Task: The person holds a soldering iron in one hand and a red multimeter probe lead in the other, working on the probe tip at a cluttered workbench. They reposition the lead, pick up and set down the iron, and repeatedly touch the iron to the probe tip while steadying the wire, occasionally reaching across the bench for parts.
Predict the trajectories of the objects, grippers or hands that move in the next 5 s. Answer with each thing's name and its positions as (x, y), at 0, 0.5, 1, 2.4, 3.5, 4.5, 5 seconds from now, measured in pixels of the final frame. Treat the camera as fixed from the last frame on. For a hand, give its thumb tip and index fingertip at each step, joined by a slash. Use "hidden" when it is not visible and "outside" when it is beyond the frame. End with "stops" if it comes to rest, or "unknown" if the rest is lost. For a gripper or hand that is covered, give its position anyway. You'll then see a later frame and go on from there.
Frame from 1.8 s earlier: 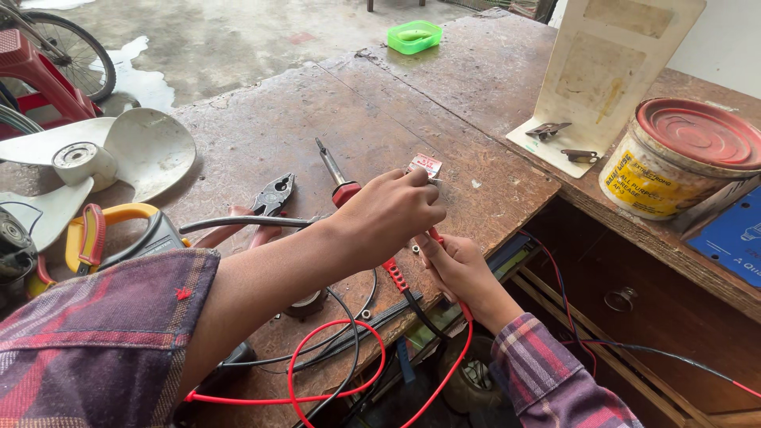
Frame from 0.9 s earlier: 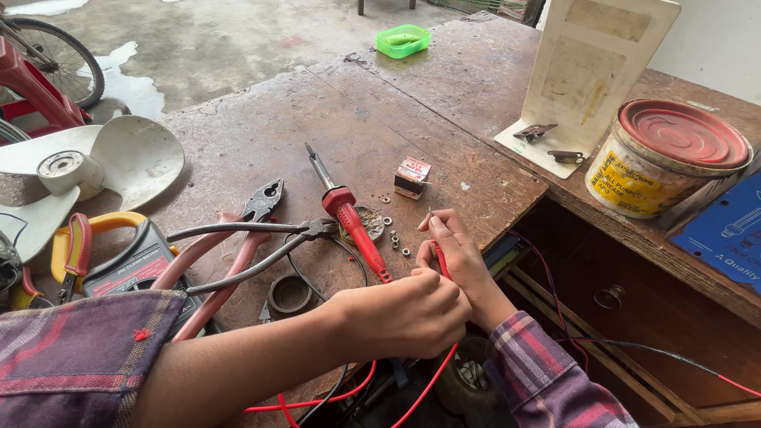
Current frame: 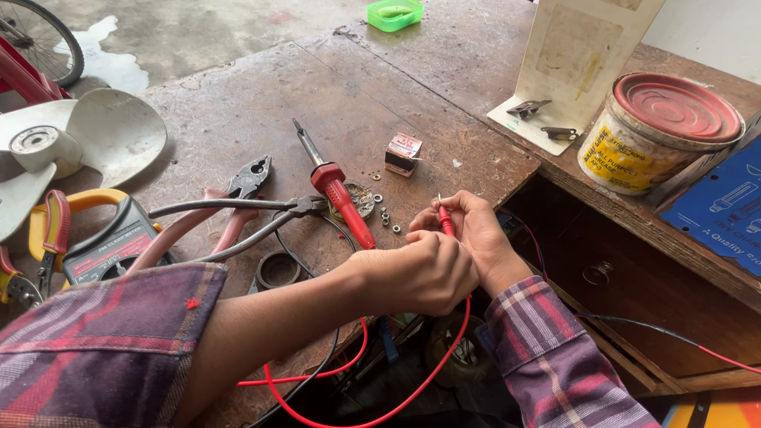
red multimeter probe with lead: (446, 222) (444, 218) (444, 217) (394, 181) (382, 170) (382, 164) (335, 163)
left hand: (439, 256)/(438, 254) (435, 262)/(443, 254) (449, 262)/(471, 237) (371, 224)/(357, 201) (345, 224)/(341, 195) (358, 207)/(354, 187) (344, 184)/(323, 160)
right hand: (446, 203)/(431, 214) (442, 200)/(429, 209) (440, 204)/(434, 213) (395, 237)/(395, 210) (386, 237)/(395, 199) (386, 243)/(389, 225) (384, 246)/(385, 231)

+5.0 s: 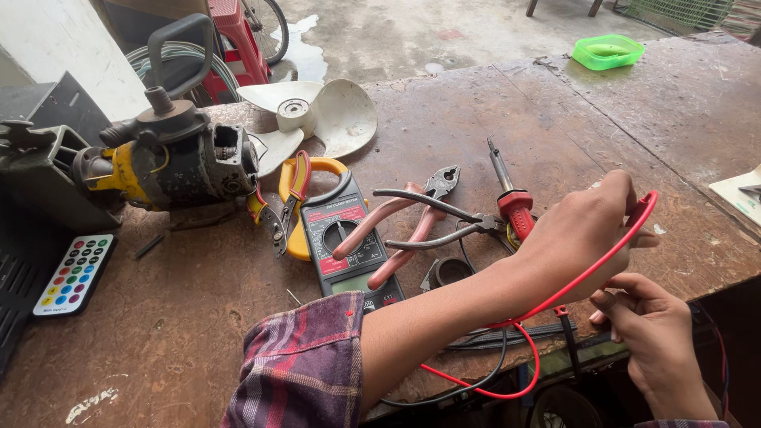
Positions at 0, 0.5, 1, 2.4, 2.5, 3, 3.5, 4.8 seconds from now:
red multimeter probe with lead: (641, 209) (654, 215) (641, 199) (628, 256) (630, 254) (633, 252) (665, 260) (666, 296)
round grey metal cap with spout: (170, 117) (170, 117) (170, 117) (170, 117) (170, 117) (185, 118) (212, 126) (687, 270)
left hand: (645, 232)/(623, 203) (636, 251)/(640, 219) (629, 235)/(625, 207) (584, 194)/(569, 164) (514, 162)/(490, 135) (170, 106)/(162, 88) (251, 107)/(243, 105) (699, 256)/(703, 253)
right hand: (600, 297)/(602, 282) (597, 295)/(600, 282) (603, 294)/(605, 275) (602, 296)/(608, 282) (604, 296)/(609, 283) (610, 301)/(614, 286) (631, 306)/(638, 294) (645, 306)/(646, 298)

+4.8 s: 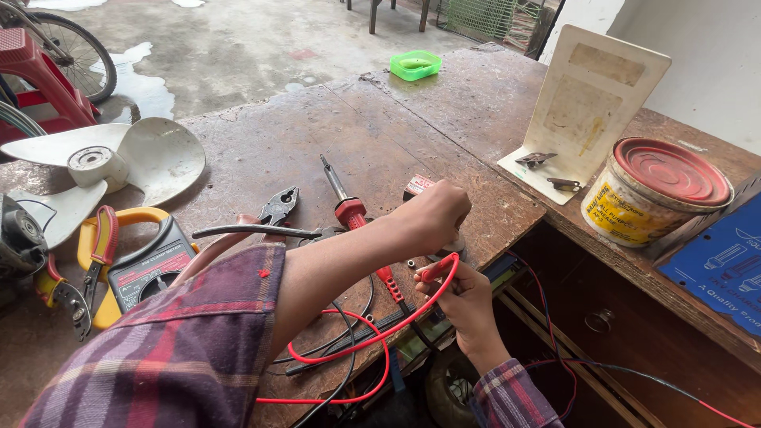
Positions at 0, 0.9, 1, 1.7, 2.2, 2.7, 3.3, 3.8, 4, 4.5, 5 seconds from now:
red multimeter probe with lead: (438, 267) (446, 259) (446, 267) (453, 291) (451, 275) (450, 271) (425, 287) (421, 278) (421, 279) (420, 281) (420, 268)
round grey metal cap with spout: (451, 241) (445, 238) (445, 238) (446, 253) (437, 248) (307, 236) outside outside outside outside outside
left hand: (450, 230)/(453, 227) (421, 242)/(430, 223) (416, 239)/(435, 223) (430, 255)/(449, 239) (424, 252)/(442, 228) (436, 248)/(442, 227) outside/(3, 134) outside outside outside (373, 284)/(370, 243)
right hand: (427, 280)/(426, 273) (435, 274)/(437, 265) (433, 281)/(435, 270) (433, 289)/(433, 280) (424, 287)/(433, 276) (426, 280)/(428, 277) (405, 298)/(407, 290) (411, 298)/(411, 287) (409, 302)/(410, 289) (407, 299)/(408, 284) (413, 288)/(413, 277)

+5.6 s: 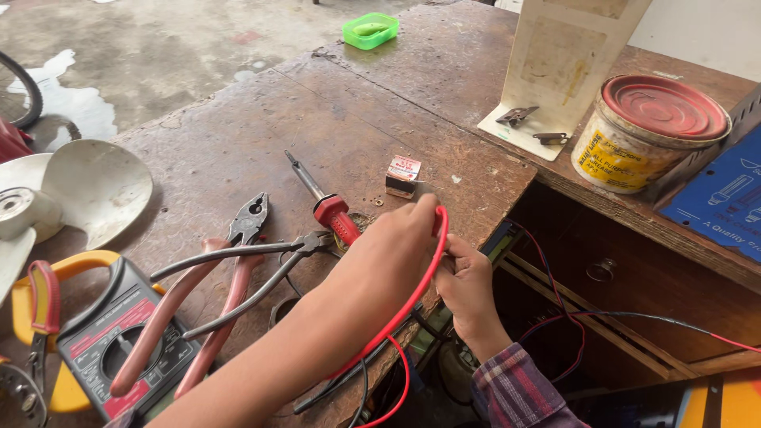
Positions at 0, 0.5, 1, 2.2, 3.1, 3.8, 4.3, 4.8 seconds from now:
red multimeter probe with lead: (439, 221) (408, 209) (407, 216) (426, 233) (436, 208) (441, 191) (454, 161) (555, 35)
left hand: (440, 242)/(426, 223) (417, 215)/(408, 209) (413, 226)/(395, 216) (438, 248)/(421, 238) (443, 214)/(434, 205) (455, 187)/(446, 184) (465, 172)/(453, 168) (569, 41)/(554, 40)
right hand: (428, 257)/(423, 244) (423, 246)/(422, 246) (427, 266)/(429, 261) (434, 278)/(428, 272) (434, 258)/(441, 247) (438, 245)/(443, 233) (448, 241)/(445, 214) (470, 213)/(466, 192)

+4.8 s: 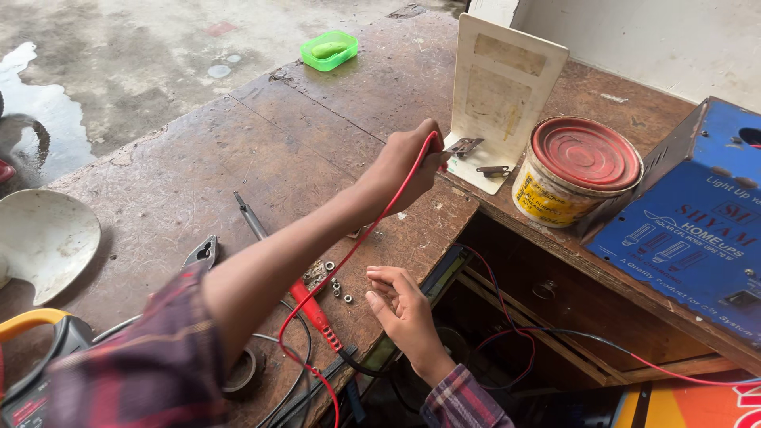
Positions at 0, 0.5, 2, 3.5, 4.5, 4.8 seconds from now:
red multimeter probe with lead: (436, 145) (465, 151) (476, 140) (474, 148) (475, 131) (486, 145)
left hand: (448, 152)/(437, 149) (472, 163)/(462, 154) (474, 165)/(474, 145) (468, 173)/(473, 163) (469, 165)/(464, 151) (494, 176)/(487, 172)
right hand: (371, 297)/(369, 276) (382, 289)/(373, 278) (378, 282)/(371, 276) (385, 279)/(375, 275) (388, 283)/(382, 277) (389, 286)/(383, 281)

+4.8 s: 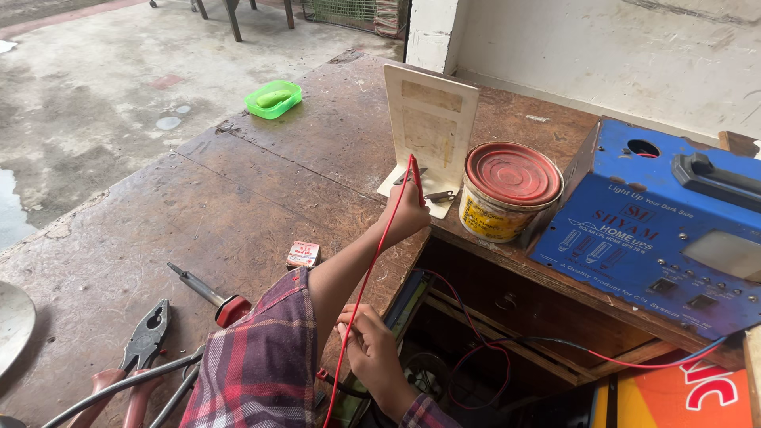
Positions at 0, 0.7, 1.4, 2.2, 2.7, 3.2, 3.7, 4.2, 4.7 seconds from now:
red multimeter probe with lead: (416, 181) (441, 192) (451, 204) (436, 192) (437, 193) (434, 193) (437, 194) (440, 204) (443, 208)
left hand: (428, 208)/(421, 205) (437, 223)/(437, 219) (447, 234)/(446, 217) (453, 219)/(446, 210) (446, 218)/(441, 209) (433, 220)/(435, 212) (437, 216)/(436, 213) (448, 223)/(443, 222) (446, 238)/(440, 222)
right hand: (339, 328)/(332, 324) (351, 333)/(346, 334) (349, 331)/(342, 334) (354, 329)/(347, 330) (357, 324)/(350, 320) (371, 300)/(377, 290) (393, 301)/(390, 287) outside outside

